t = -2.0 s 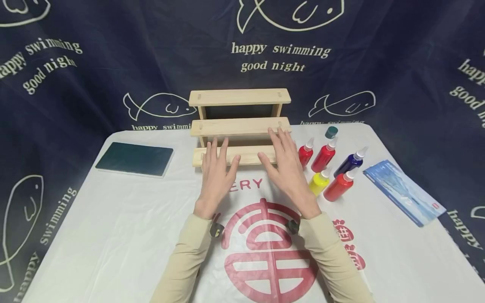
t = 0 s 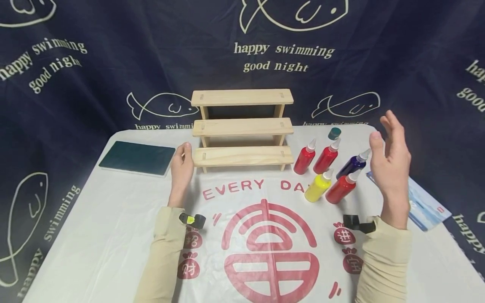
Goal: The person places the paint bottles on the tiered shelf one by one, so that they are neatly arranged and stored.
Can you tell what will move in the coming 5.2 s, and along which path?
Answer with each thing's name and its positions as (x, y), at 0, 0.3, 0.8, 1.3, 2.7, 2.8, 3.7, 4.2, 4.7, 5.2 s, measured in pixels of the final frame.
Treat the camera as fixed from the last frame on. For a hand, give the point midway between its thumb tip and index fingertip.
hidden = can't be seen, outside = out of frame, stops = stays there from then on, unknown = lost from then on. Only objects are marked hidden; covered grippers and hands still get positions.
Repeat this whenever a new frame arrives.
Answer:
dark blue paint bottle: (353, 166) (353, 166) (353, 166) (353, 166) (352, 164) (352, 164) (373, 138) (352, 130) (308, 137) (285, 134)
left hand: (191, 143) (191, 146) (198, 155) (202, 159) stops
right hand: (386, 121) (398, 126) (403, 133) (396, 138) (355, 167) (356, 167) (375, 140) (353, 130) (310, 135) (286, 131)

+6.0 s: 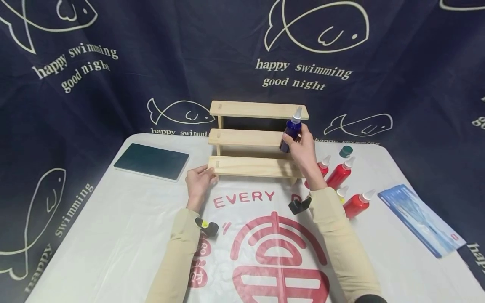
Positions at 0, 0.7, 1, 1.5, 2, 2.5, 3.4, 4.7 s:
dark blue paint bottle: (292, 133) (289, 121) stops
red paint bottle: (357, 205) (357, 205) (357, 205) (357, 205) (357, 205) (357, 205) (357, 205) (367, 203)
right hand: (293, 128) (291, 119) (291, 119) (297, 118) (318, 121) (349, 147) (367, 190) (361, 205)

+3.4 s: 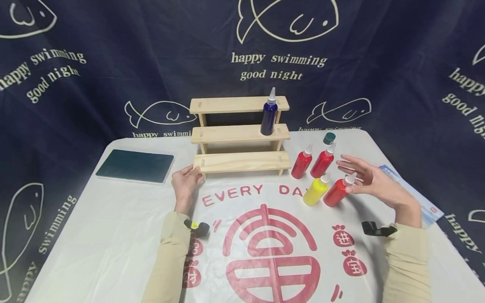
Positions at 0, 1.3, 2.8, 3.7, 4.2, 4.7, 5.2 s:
red paint bottle: (339, 191) (348, 186) (325, 154) (269, 141) (253, 130) (247, 121) (246, 117)
right hand: (349, 174) (345, 189) (317, 158) (266, 144) (251, 133) (245, 123) (244, 120)

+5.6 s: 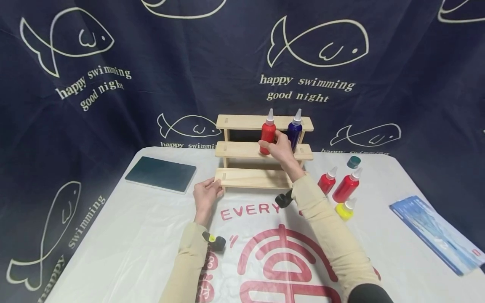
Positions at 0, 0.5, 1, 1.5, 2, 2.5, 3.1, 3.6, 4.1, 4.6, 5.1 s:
red paint bottle: (347, 187) (347, 187) (347, 187) (347, 187) (347, 187) (347, 187) (347, 187) (347, 186) (359, 176) (366, 168) (343, 170)
right hand: (267, 138) (272, 133) (288, 126) (323, 130) (363, 143) (364, 160) (350, 182) (346, 186) (356, 176) (361, 166) (337, 168)

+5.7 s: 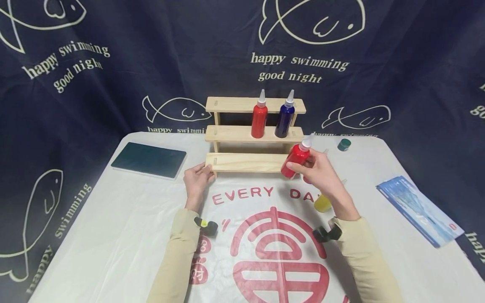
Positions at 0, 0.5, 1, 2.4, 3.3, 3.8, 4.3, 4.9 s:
red paint bottle: (297, 158) (289, 153) (287, 151) stops
yellow paint bottle: (324, 202) (324, 202) (324, 202) (324, 202) (324, 202) (331, 196) (329, 195) (310, 186)
right hand: (295, 158) (288, 153) (286, 151) (322, 145) (332, 189) (327, 199) (328, 196) (307, 185)

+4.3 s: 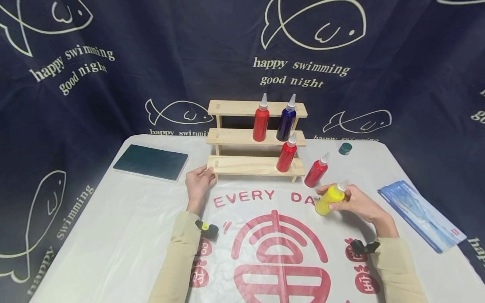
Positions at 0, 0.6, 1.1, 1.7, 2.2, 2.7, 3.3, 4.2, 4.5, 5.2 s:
yellow paint bottle: (330, 199) (311, 190) (287, 172) (268, 158) (264, 155) stops
right hand: (329, 200) (308, 189) (284, 170) (264, 155) (262, 153) (263, 153) (264, 152) (291, 133) (318, 130) (327, 161)

